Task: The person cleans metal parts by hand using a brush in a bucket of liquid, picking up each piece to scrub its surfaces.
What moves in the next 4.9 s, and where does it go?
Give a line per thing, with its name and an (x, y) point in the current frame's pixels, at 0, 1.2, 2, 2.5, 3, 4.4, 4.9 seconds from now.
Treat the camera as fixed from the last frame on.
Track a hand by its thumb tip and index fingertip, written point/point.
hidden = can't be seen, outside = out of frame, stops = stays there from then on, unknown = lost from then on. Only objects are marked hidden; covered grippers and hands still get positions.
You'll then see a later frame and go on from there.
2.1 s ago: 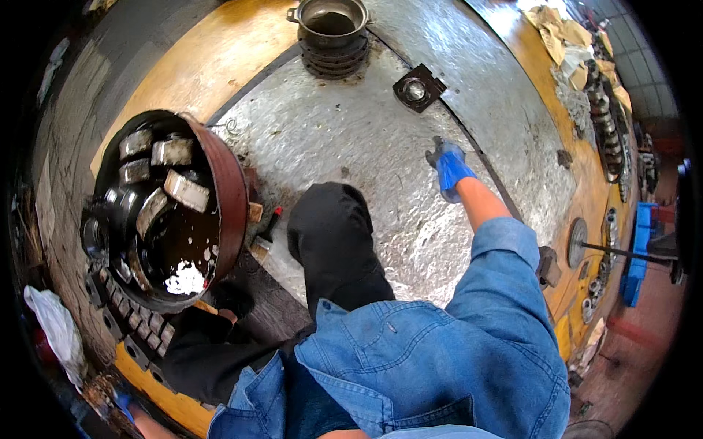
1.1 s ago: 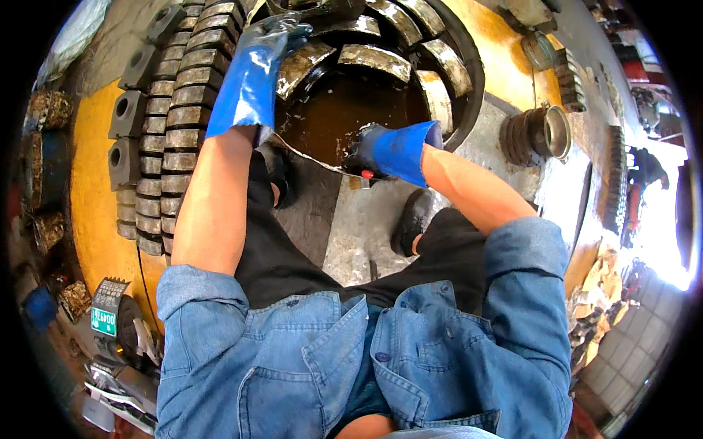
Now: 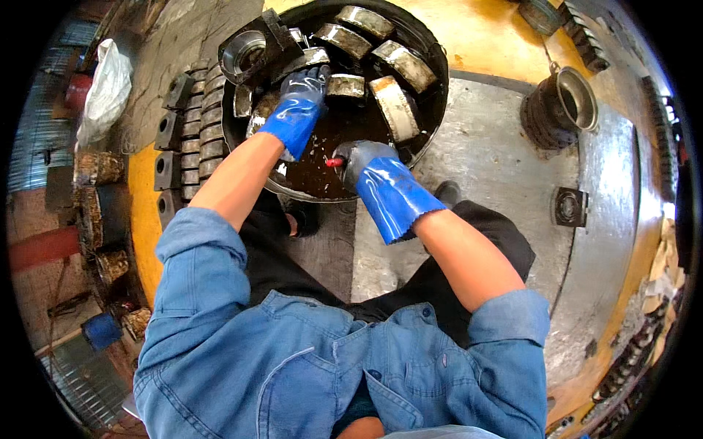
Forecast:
black brush with red-tipped handle: (345, 161) (350, 147) (333, 141) (335, 119) (344, 122) (343, 121) (365, 108)
curved metal bearing cap: (342, 87) (314, 105) stops
left hand: (321, 84)/(324, 65) (305, 134)/(304, 129) (308, 127)/(304, 126) (305, 125)/(297, 115) (297, 130)/(302, 126) (304, 157)/(304, 122) (297, 135)/(299, 127)
right hand: (346, 170)/(341, 161) (361, 165)/(349, 152) (333, 143)/(323, 129) (323, 123)/(337, 123) (351, 109)/(343, 110) (329, 120)/(335, 115) (336, 117)/(335, 105)

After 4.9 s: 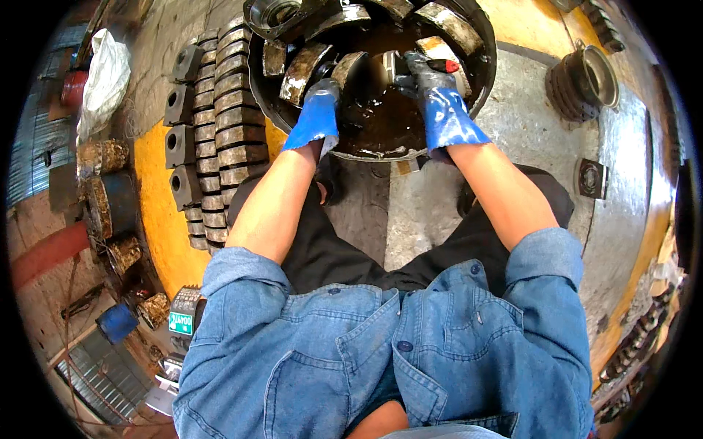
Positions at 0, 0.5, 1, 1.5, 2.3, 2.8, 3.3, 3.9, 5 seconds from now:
black brush with red-tipped handle: (413, 67) (383, 104) (394, 68) (406, 81) (396, 70) (375, 106) (396, 80) (390, 80) (386, 90)
left hand: (333, 95)/(334, 88) (333, 82)/(344, 82) (338, 81)/(345, 81) (355, 86)/(354, 81) (326, 79)/(343, 77) (330, 80)/(350, 83) (322, 86)/(332, 89) (331, 76)/(352, 79) (345, 125)/(343, 83)
right hand: (381, 76)/(378, 64) (371, 112)/(362, 99) (385, 75)/(378, 64) (394, 80)/(408, 87) (390, 66)/(382, 63) (367, 104)/(362, 91) (387, 80)/(398, 81) (378, 88)/(381, 91) (379, 98)/(375, 91)

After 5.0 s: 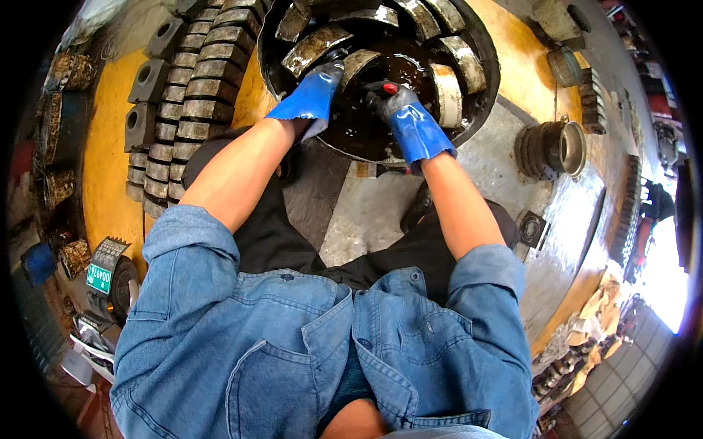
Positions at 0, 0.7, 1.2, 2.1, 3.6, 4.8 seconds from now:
black brush with red-tipped handle: (379, 92) (397, 88) (378, 113) (385, 88) (374, 86) (416, 74)
curved metal bearing cap: (357, 68) (371, 65) (360, 66) (356, 63) (354, 94) (371, 91)
left hand: (325, 111)/(339, 71) (342, 57)/(355, 57) (333, 84)/(344, 73) (357, 85)/(353, 64) (320, 53)/(337, 49) (337, 60)/(343, 63)
right hand: (370, 97)/(367, 90) (392, 75)/(384, 72) (370, 106)/(365, 91) (384, 77)/(377, 74) (393, 73)/(380, 66) (403, 73)/(407, 61)

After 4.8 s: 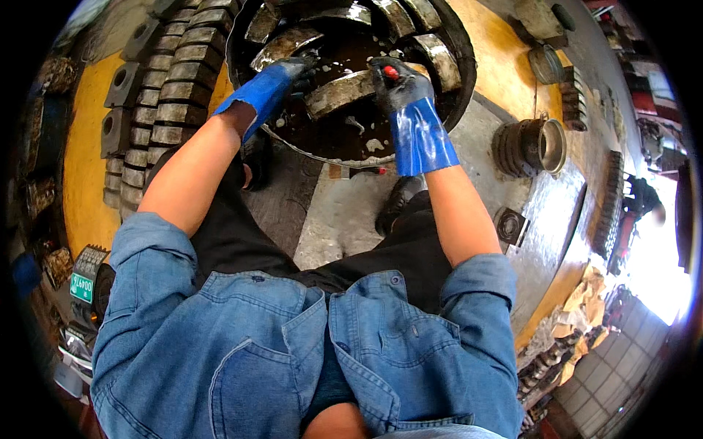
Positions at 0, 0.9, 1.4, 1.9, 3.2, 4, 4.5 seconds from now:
black brush with red-tipped handle: (384, 75) (339, 145) (365, 119) (339, 112) (354, 97) (365, 96) (383, 114)
curved metal bearing cap: (341, 93) (344, 93) (339, 90) (344, 88) (338, 69) (352, 76) (352, 89)
left hand: (306, 63)/(313, 65) (325, 86)/(326, 70) (336, 91)/(321, 63) (329, 112)/(328, 70) (328, 96)/(319, 60) (337, 108)/(331, 57) (332, 98)/(341, 76)
right hand: (372, 75)/(376, 63) (339, 147)/(331, 128) (367, 105)/(358, 105) (340, 121)/(342, 111) (354, 81)/(348, 79) (347, 96)/(349, 90) (376, 112)/(376, 106)

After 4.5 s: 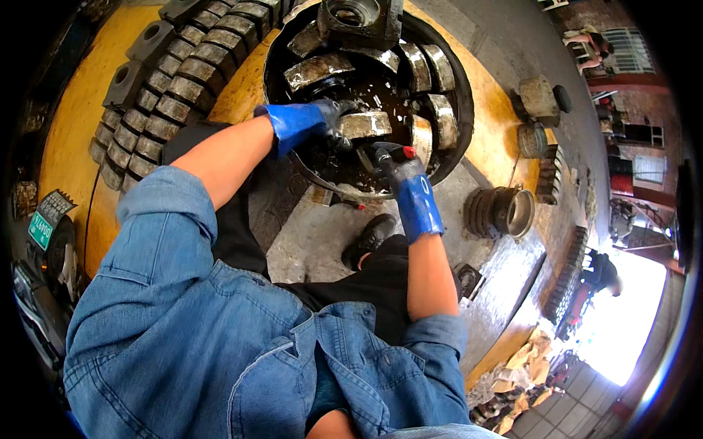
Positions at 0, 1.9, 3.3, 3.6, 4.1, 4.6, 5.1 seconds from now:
black brush with red-tipped handle: (384, 155) (429, 148) (400, 120) (377, 136) (396, 177) (410, 119) (430, 133)
curved metal bearing cap: (364, 125) (369, 138) (360, 135) (365, 141) (372, 137) (374, 139) (368, 130)
left hand: (344, 128)/(356, 110) (349, 108)/(366, 114) (327, 94)/(339, 109) (337, 105)/(338, 121) (346, 100)/(345, 120) (356, 113)/(350, 124) (377, 152)/(350, 135)
right hand: (379, 152)/(380, 146) (422, 150)/(423, 141) (407, 125)/(403, 115) (375, 137)/(372, 127) (388, 178)/(383, 168) (404, 119)/(401, 112) (430, 131)/(429, 122)

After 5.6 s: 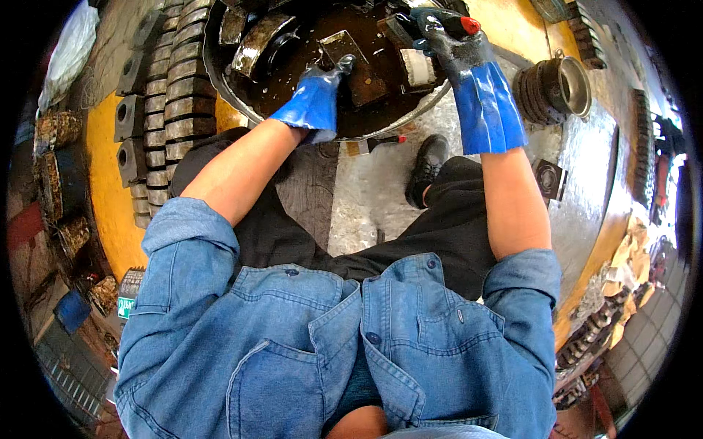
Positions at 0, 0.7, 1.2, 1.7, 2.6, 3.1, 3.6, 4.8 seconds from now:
black brush with red-tipped handle: (426, 26) (429, 32) (427, 28) (413, 35) (392, 55) (402, 21) (372, 11) (378, 26)
curved metal bearing cap: (353, 68) (358, 68) (354, 66) (356, 67) (349, 69) (347, 41) (343, 47) (351, 49)
left hand: (357, 81)/(337, 82) (353, 49)/(340, 64) (333, 50)/(339, 62) (323, 58)/(312, 45) (332, 51)/(342, 51) (311, 43)/(320, 50) (315, 46)/(328, 53) (318, 51)/(331, 55)
right hand: (426, 25)/(423, 20) (421, 25)/(417, 18) (429, 20)/(425, 13) (402, 32)/(397, 27) (382, 51)/(386, 54) (375, 24)/(370, 19) (357, 13)/(357, 8) (372, 31)/(364, 22)

